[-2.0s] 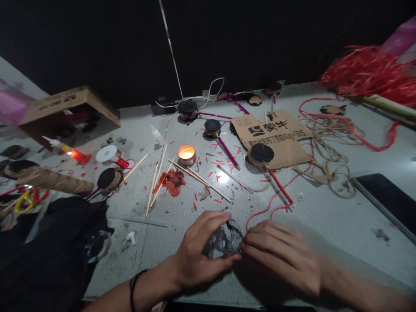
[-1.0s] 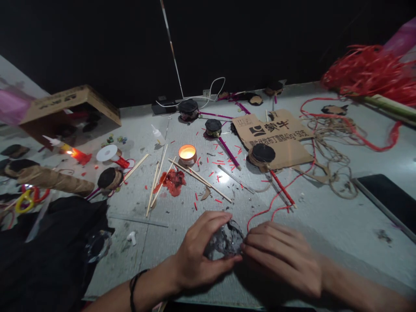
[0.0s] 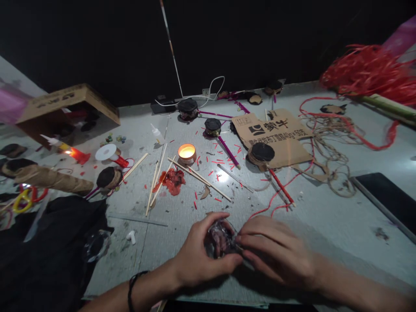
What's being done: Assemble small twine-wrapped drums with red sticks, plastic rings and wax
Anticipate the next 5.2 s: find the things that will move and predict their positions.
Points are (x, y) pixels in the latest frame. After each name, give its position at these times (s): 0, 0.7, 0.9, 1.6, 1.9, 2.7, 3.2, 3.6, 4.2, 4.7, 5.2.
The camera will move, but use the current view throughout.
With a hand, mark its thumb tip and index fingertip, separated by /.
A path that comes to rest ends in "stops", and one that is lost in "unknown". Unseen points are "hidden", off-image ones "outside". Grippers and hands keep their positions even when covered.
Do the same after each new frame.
clear plastic ring: (222, 239) (221, 232) (198, 215) (218, 223) (218, 221) (220, 225) (215, 227) (217, 226) (215, 231) (215, 225) (219, 226)
left hand: (240, 264)/(230, 216) (230, 241)/(228, 222) (194, 205)/(209, 201) (211, 222)/(216, 204) (218, 228)/(218, 229) (222, 235)/(224, 243) (226, 240)/(218, 247) (225, 243)/(217, 250) (229, 248)/(228, 245) (225, 237)/(232, 239) (218, 239)/(223, 249)
right hand: (250, 250)/(240, 246) (249, 247)/(252, 251) (255, 227)/(257, 232) (234, 237)/(229, 236) (239, 226)/(230, 224) (235, 227)/(232, 228) (234, 231)/(231, 233) (236, 225)/(239, 227) (240, 233)/(225, 228) (236, 231)/(225, 232) (245, 211)/(245, 212)

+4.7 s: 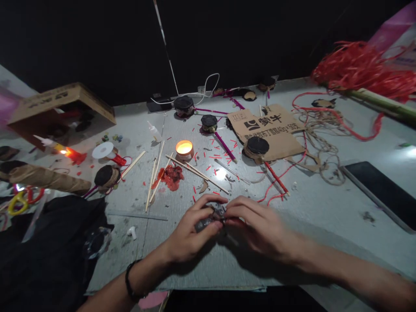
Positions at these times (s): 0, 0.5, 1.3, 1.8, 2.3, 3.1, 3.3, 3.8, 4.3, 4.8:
clear plastic ring: (213, 215) (217, 215) (215, 218) (208, 228) (211, 218) (215, 217) (215, 218) (213, 222) (211, 220) (209, 221)
left hand: (223, 225)/(229, 227) (216, 227)/(222, 236) (221, 229)/(214, 239) (202, 250)/(198, 252) (204, 236)/(208, 237) (219, 229)/(217, 200) (219, 238)/(218, 207) (220, 236)/(222, 210) (216, 231)/(222, 206) (222, 232)/(225, 207)
right hand: (233, 219)/(223, 221) (241, 198)/(241, 201) (235, 212)/(235, 214) unknown

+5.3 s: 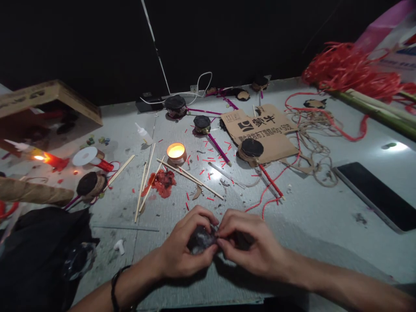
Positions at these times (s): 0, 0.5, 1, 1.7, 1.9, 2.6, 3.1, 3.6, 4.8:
clear plastic ring: (204, 238) (207, 242) (209, 244) (212, 239) (211, 238) (204, 229) stops
left hand: (215, 249)/(215, 237) (217, 246)/(204, 252) (224, 257)/(200, 252) (214, 250)/(203, 266) (211, 253)/(201, 267) (206, 234)/(198, 251) stops
right hand: (219, 242)/(218, 244) (222, 237)/(225, 243) (222, 239)/(222, 240) (226, 247)/(231, 254) (225, 245)/(241, 251) (280, 230)/(263, 213) (272, 244)/(261, 221) (262, 245)/(265, 233) (266, 244)/(268, 240)

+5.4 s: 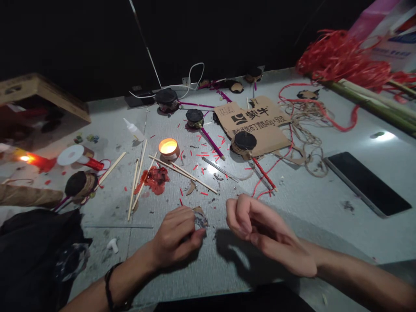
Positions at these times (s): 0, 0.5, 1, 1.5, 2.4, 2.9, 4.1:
clear plastic ring: (198, 222) (198, 222) (198, 222) (198, 222) (199, 224) (201, 236) (200, 238)
left hand: (201, 228)/(191, 244) (201, 228)/(191, 245) (201, 228)/(191, 244) (201, 228)/(191, 245) (201, 233)/(196, 243) (217, 267)/(195, 255) (205, 257)/(190, 270)
right hand: (248, 234)/(253, 234) (258, 241)/(252, 226) (250, 239)/(254, 224) (255, 240)/(252, 222) (218, 253)/(220, 235) (213, 248)/(207, 247) (213, 231)/(219, 233)

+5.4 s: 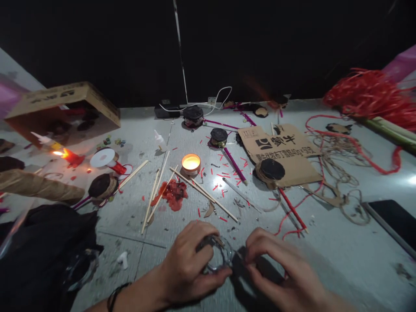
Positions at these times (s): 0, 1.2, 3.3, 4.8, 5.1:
clear plastic ring: (219, 254) (222, 266) (218, 267) (227, 275) (226, 277)
left hand: (229, 271)/(217, 262) (225, 293)/(218, 285) (229, 285)/(224, 288) (233, 300)/(234, 293) (233, 300)/(243, 285)
right hand: (248, 260)/(250, 268) (257, 246)/(252, 255) unknown

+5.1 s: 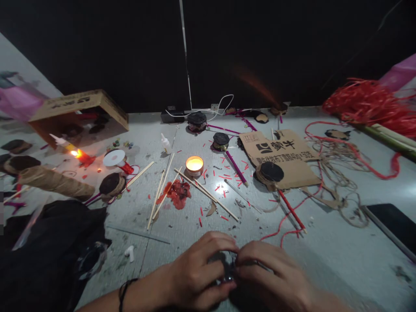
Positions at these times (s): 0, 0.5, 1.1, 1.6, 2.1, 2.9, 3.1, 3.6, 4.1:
clear plastic ring: (227, 267) (229, 266) (223, 264) (217, 259) (224, 257) (225, 258) (233, 256) (239, 264) (244, 254)
left hand: (233, 288)/(242, 274) (239, 301)/(233, 289) (228, 282)/(226, 287) (235, 295)/(225, 257) (238, 295)/(232, 234) (232, 281)/(232, 236) (236, 291)/(230, 233) (240, 308)/(235, 238) outside/(236, 241)
right hand: (250, 270)/(238, 281) (252, 271)/(247, 284) (277, 275)/(269, 257) (240, 274)/(227, 270) (242, 271)/(242, 272) (238, 280)/(237, 283) (248, 277)/(241, 282) (254, 289)/(247, 286) (253, 285)/(237, 277)

